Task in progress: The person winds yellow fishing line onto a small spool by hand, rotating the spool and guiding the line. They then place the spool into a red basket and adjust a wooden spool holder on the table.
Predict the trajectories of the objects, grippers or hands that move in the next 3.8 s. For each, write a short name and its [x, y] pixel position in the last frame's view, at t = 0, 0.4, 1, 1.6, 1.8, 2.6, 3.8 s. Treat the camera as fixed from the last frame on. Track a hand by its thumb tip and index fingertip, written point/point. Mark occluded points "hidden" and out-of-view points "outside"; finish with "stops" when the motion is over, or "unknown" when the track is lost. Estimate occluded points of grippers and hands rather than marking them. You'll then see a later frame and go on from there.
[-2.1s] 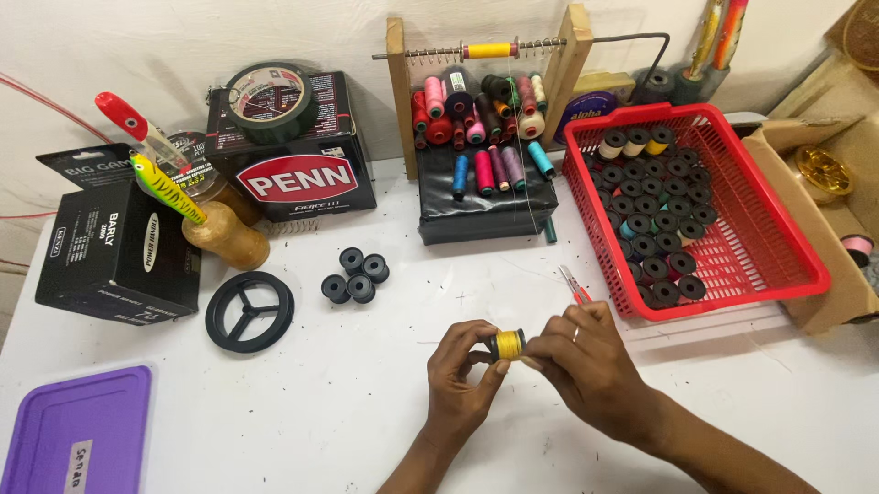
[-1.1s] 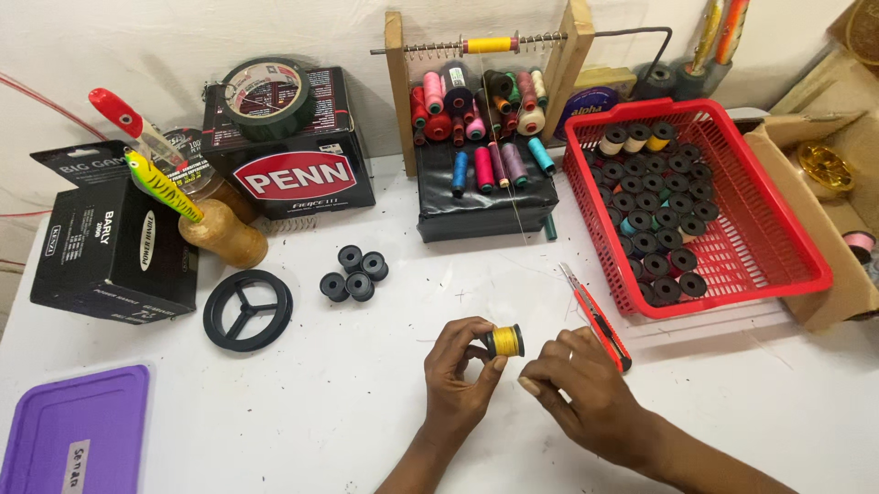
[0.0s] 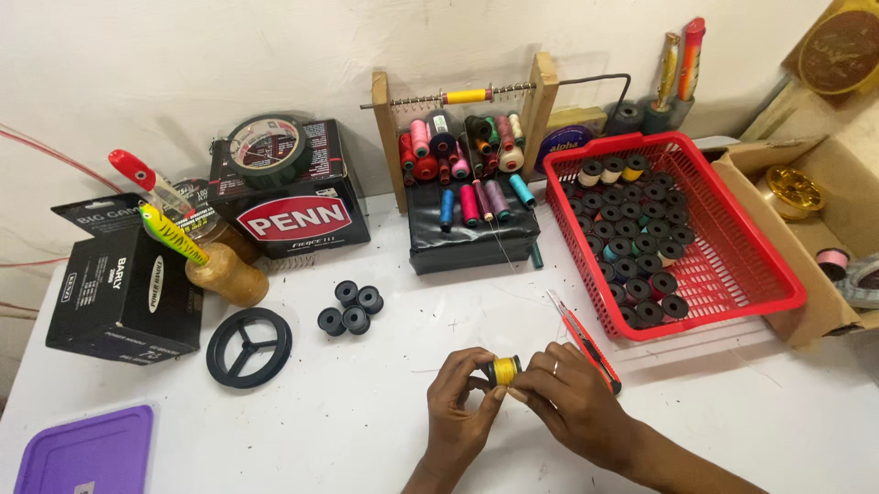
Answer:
small black spool with yellow line: [504, 370] [507, 365] [499, 347] [497, 348] [494, 341] [499, 348] [498, 354]
left hand: [502, 384]/[495, 358] [501, 377]/[497, 352] [495, 360]/[488, 338] [493, 361]/[488, 337] [489, 354]/[483, 329] [495, 362]/[490, 339] [494, 364]/[489, 341]
right hand: [514, 387]/[518, 390] [500, 331]/[507, 337] [519, 380]/[523, 385] [507, 339]/[497, 343] [501, 376]/[507, 380] [501, 339]/[494, 344] [505, 351]/[492, 348]

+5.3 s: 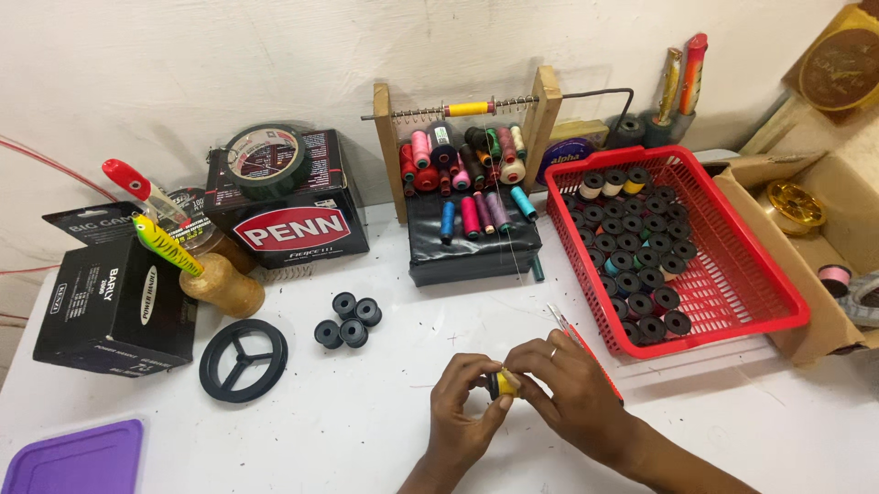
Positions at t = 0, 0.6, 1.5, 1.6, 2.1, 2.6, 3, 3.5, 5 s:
left hand: [508, 391]/[500, 368] [508, 396]/[502, 373] [513, 399]/[506, 381] [510, 396]/[503, 379] [506, 390]/[500, 379] [515, 396]/[507, 386] [509, 395]/[501, 382] [497, 388]/[488, 373] [518, 403]/[509, 393]
right hand: [511, 374]/[509, 376] [514, 364]/[512, 371] [513, 359]/[513, 367] [516, 367]/[512, 370] [524, 413]/[527, 412] [522, 362]/[523, 360] [515, 356]/[516, 355] [520, 407]/[518, 404] [511, 353]/[513, 351]

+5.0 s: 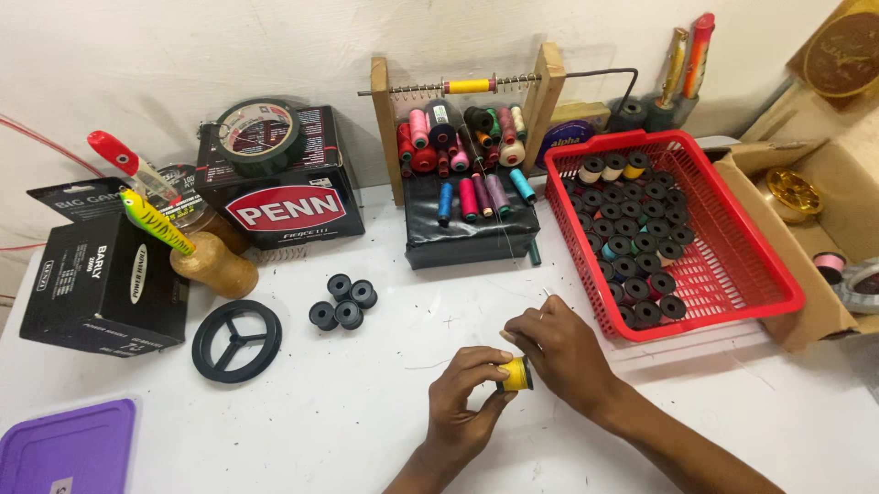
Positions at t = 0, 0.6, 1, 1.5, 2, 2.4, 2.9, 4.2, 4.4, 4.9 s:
small black spool with yellow line: [515, 373] [499, 353] [515, 372] [501, 357] [501, 355] [512, 369] [495, 353] [500, 352] [499, 345] [517, 367]
left hand: [513, 385]/[505, 375] [495, 363]/[490, 355] [512, 382]/[506, 373] [499, 367]/[491, 358] [498, 366]/[492, 356] [507, 378]/[504, 371] [494, 362]/[486, 352] [496, 362]/[491, 354] [496, 358]/[491, 347] [511, 377]/[509, 366]
right hand: [507, 336]/[509, 334] [532, 408]/[534, 410] [517, 315]/[520, 313] [515, 374]/[510, 365] [543, 419]/[548, 421] [512, 302]/[520, 303] [505, 368]/[514, 369] [514, 380]/[517, 380] [527, 404]/[528, 406] [515, 306]/[521, 309]

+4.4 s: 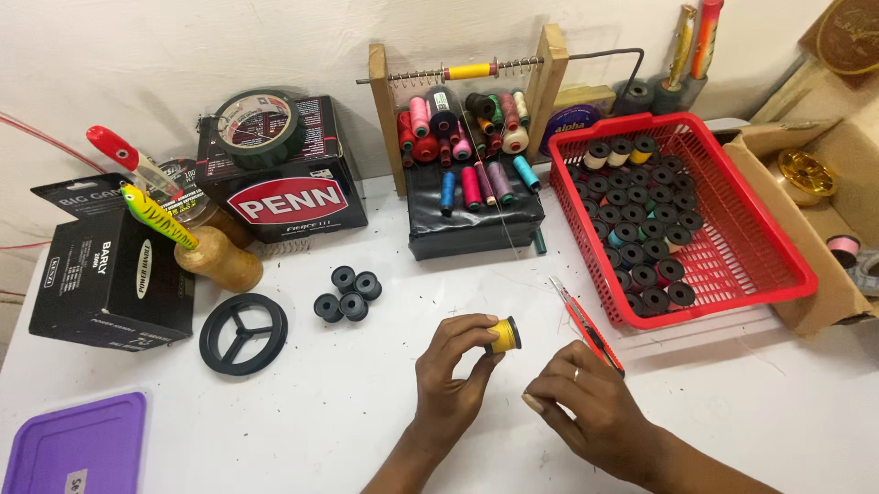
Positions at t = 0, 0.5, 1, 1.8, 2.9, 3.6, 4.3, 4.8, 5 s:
small black spool with yellow line: [503, 335] [521, 357] [505, 337] [526, 362] [523, 358] [517, 345] [526, 361] [512, 343] [519, 348]
left hand: [500, 348]/[495, 336] [516, 366]/[513, 356] [504, 351]/[496, 338] [521, 371]/[516, 361] [519, 369]/[514, 356] [514, 359]/[508, 343] [524, 373]/[518, 361] [510, 357]/[504, 342] [515, 363]/[511, 347]
right hand: [532, 393]/[533, 396] [519, 295]/[525, 298] [518, 371]/[519, 375] [524, 286]/[528, 288] [521, 313]/[526, 317] [539, 388]/[540, 394] [519, 298]/[523, 299] [532, 384]/[536, 391] [546, 380]/[552, 382]

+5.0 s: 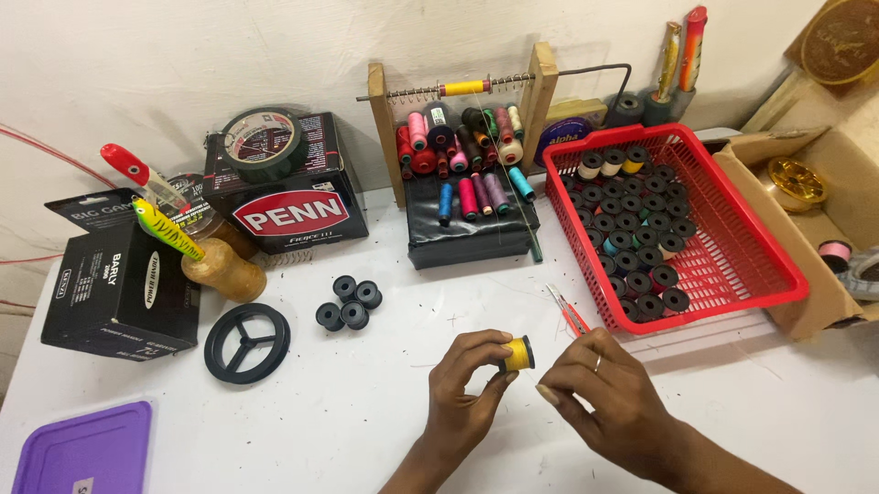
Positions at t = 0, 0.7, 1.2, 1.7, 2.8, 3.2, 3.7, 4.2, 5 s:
small black spool with yellow line: [516, 354] [519, 361] [527, 365] [533, 371] [528, 372] [511, 352] [525, 371] [511, 356] [516, 363]
left hand: [513, 368]/[509, 353] [518, 371]/[510, 362] [521, 374]/[518, 369] [516, 377]/[527, 387] [528, 387]/[520, 362] [513, 363]/[503, 344] [525, 378]/[521, 357] [509, 361]/[505, 344] [512, 368]/[509, 351]
right hand: [542, 384]/[548, 386] [528, 343]/[519, 345] [546, 366]/[551, 368] [541, 349]/[534, 362] [527, 340]/[528, 353] [540, 402]/[543, 407] [522, 329]/[528, 330] [532, 391]/[539, 400] [521, 331]/[524, 335]

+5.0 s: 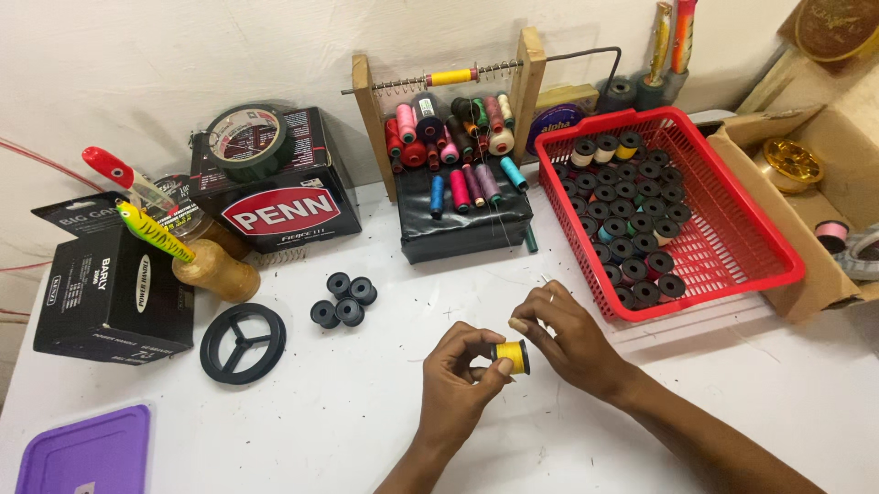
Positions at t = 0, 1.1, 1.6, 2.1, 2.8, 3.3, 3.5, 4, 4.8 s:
small black spool with yellow line: [511, 357] [513, 357] [504, 351] [507, 350] [509, 355] [505, 340] [520, 352] [522, 355] [541, 378]
left hand: [508, 361]/[504, 345] [509, 360]/[507, 345] [501, 349]/[498, 339] [504, 349]/[500, 342] [507, 351]/[504, 342] [505, 352]/[494, 330] [524, 368]/[513, 337] [523, 376]/[504, 337] [540, 397]/[527, 366]
right hand: [515, 325]/[519, 328] [517, 322]/[521, 325] [522, 361]/[523, 369] [539, 375]/[539, 378] [511, 324]/[513, 330] [531, 388]/[532, 393] [546, 365]/[552, 366] [531, 343]/[520, 346] [525, 341]/[528, 347]

